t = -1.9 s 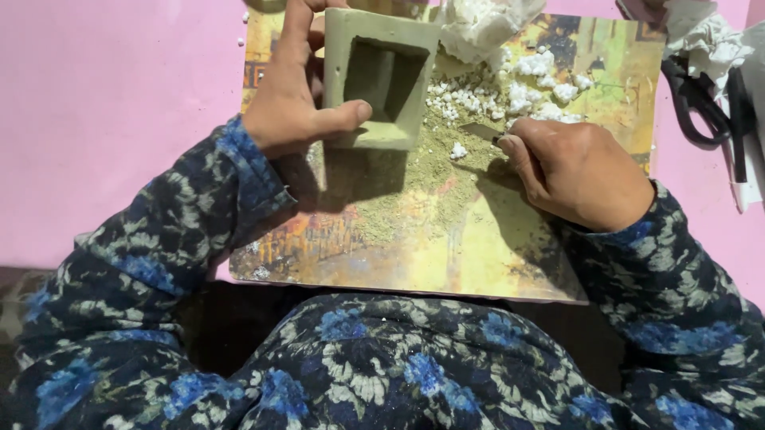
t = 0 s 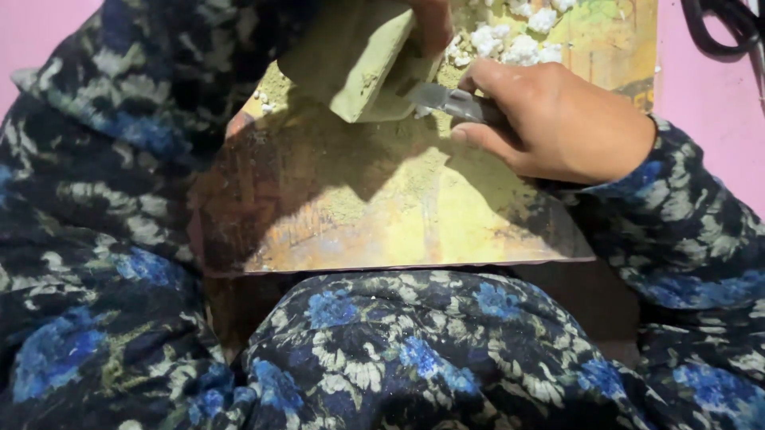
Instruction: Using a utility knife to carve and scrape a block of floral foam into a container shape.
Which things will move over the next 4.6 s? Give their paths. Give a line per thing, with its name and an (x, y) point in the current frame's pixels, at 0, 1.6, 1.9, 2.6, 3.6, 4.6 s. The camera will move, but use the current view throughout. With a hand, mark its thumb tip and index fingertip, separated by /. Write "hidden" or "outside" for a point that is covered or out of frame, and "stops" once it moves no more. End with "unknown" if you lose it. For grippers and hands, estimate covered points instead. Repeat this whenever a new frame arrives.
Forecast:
pale green hollow square container: hidden (355, 136) (346, 128) (330, 115) (335, 129) (339, 128)
red utility knife: (466, 105) (418, 172) (472, 174) (420, 164) (402, 159) (392, 145)
right hand: (463, 137)/(475, 91) (443, 211)/(441, 163) (482, 202)/(469, 156) (508, 208)/(432, 140) (453, 183)/(397, 148) (398, 161)/(434, 166)

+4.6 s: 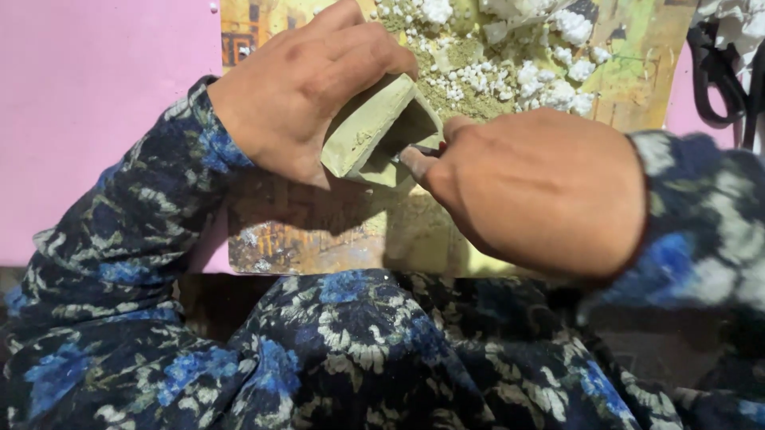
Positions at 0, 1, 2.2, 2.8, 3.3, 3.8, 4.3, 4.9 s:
right hand: (437, 174)/(468, 178) (431, 168)/(472, 188) (440, 176)/(455, 178) (452, 190)/(464, 179) (441, 190)/(416, 162) (446, 168)/(450, 166) (456, 176)/(464, 179) (447, 184)/(450, 181)

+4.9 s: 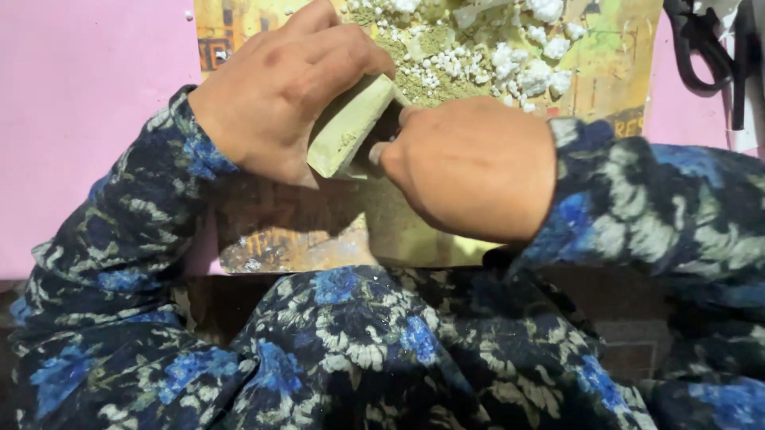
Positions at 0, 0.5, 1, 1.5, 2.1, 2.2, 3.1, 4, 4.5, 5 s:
pale green hollow square container: (356, 127) (362, 122) (362, 122) (360, 118) (365, 112) (364, 115) (363, 108) (371, 110) (368, 113) (368, 116)
red utility knife: (404, 142) (406, 143) (400, 139) (398, 137) hidden hidden (400, 121) (402, 138) (404, 136) (407, 134)
left hand: (350, 161)/(384, 68) (351, 164)/(386, 66) (351, 163)/(391, 70) (347, 165)/(392, 64) (355, 161)/(397, 59) (350, 163)/(396, 58) (360, 157)/(395, 51) (363, 157)/(397, 55) (359, 151)/(396, 55) (366, 161)/(398, 60)
right hand: (431, 178)/(435, 175) (421, 171)/(438, 171) (430, 181)/(438, 177) (417, 166)/(423, 161) (411, 163)/(421, 163) (410, 164)/(423, 164) (412, 149)/(426, 151) (426, 168)/(437, 168) (416, 159)/(429, 161) (415, 157)/(437, 163)

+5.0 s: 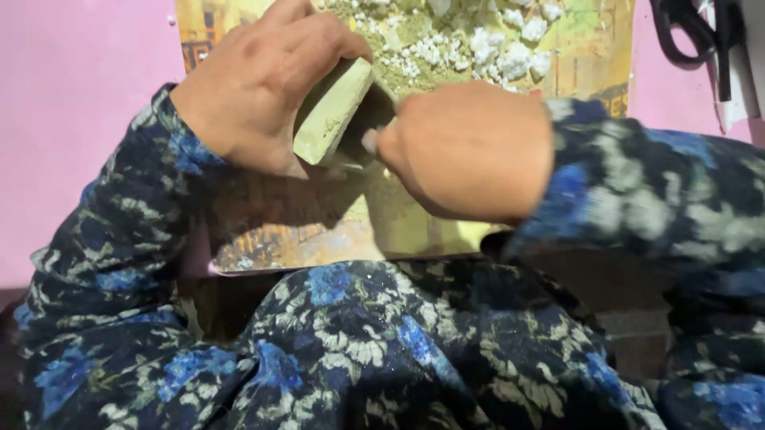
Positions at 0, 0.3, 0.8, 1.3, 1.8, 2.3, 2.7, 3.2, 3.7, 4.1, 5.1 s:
pale green hollow square container: (341, 112) (344, 111) (330, 111) (323, 110) (328, 114) (329, 107) (331, 106) (335, 103) stops
red utility knife: (383, 129) (385, 127) (548, 191) (468, 114) (417, 117) (409, 114) (426, 121) (427, 126) (420, 125) (431, 131) (399, 117)
left hand: (343, 157)/(364, 55) (337, 149)/(362, 53) (327, 165)/(337, 34) (329, 168)/(337, 33) (332, 164)/(338, 37) (327, 160)/(339, 38) (325, 157)/(341, 38) (323, 150)/(346, 34) (327, 155)/(345, 35) (329, 153)/(345, 37) (331, 151)/(345, 45)
right hand: (392, 151)/(416, 156) (415, 163)/(426, 157) (562, 214)/(536, 157) (538, 163)/(434, 108) (487, 162)/(409, 125) (443, 138)/(384, 119) (474, 161)/(442, 147) (467, 159)/(398, 129) (448, 159)/(407, 140) (454, 159)/(405, 133) (432, 140)/(393, 130)

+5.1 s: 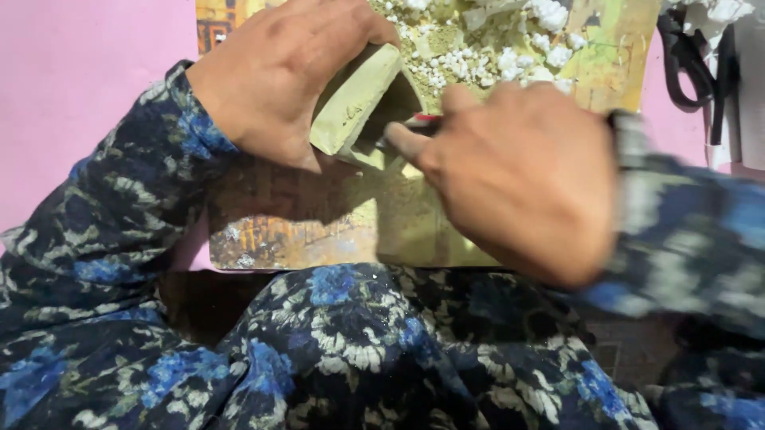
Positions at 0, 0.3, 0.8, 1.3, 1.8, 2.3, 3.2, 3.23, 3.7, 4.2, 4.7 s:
pale green hollow square container: (365, 105) (366, 108) (364, 103) (345, 88) (328, 100) (351, 106) (372, 110) (372, 107) (371, 109) (375, 102) (377, 102)
red utility knife: (423, 124) (431, 127) (419, 115) (590, 180) (622, 233) (597, 213) (559, 189) (552, 186) (516, 179) (511, 162) (509, 177)
left hand: (347, 150)/(386, 47) (350, 149)/(389, 51) (346, 150)/(387, 38) (324, 152)/(368, 20) (309, 162)/(363, 27) (349, 170)/(375, 20) (380, 178)/(383, 25) (381, 177)/(383, 24) (380, 174)/(381, 24) (380, 171)/(387, 28) (379, 166)/(391, 28)
right hand: (456, 150)/(412, 136) (452, 152)/(420, 128) (423, 136)/(435, 134) (594, 173)/(571, 125) (644, 273)/(549, 190) (518, 200)/(548, 171) (451, 147)/(484, 154) (453, 146)/(484, 151) (444, 145)/(477, 152) (447, 136)/(471, 150) (440, 149)/(459, 157)

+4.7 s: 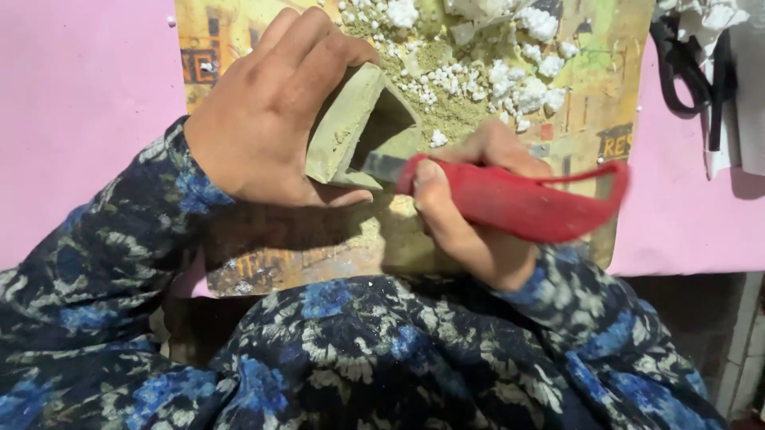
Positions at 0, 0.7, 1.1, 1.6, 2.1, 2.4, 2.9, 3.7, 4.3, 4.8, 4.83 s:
red utility knife: (496, 197) (561, 220) (553, 203) (493, 196) (496, 190) (498, 186) (513, 196) (504, 204) (496, 191) (510, 176) (507, 177)
right hand: (426, 171)/(446, 177) (468, 238)/(459, 186) (499, 234)/(503, 174) (453, 191)/(454, 167) (435, 191)/(444, 170) (426, 193)/(437, 163) (434, 199)/(446, 167) (449, 190)/(463, 160) (435, 180)/(453, 153) (441, 167)/(460, 143) (444, 169)/(462, 145)

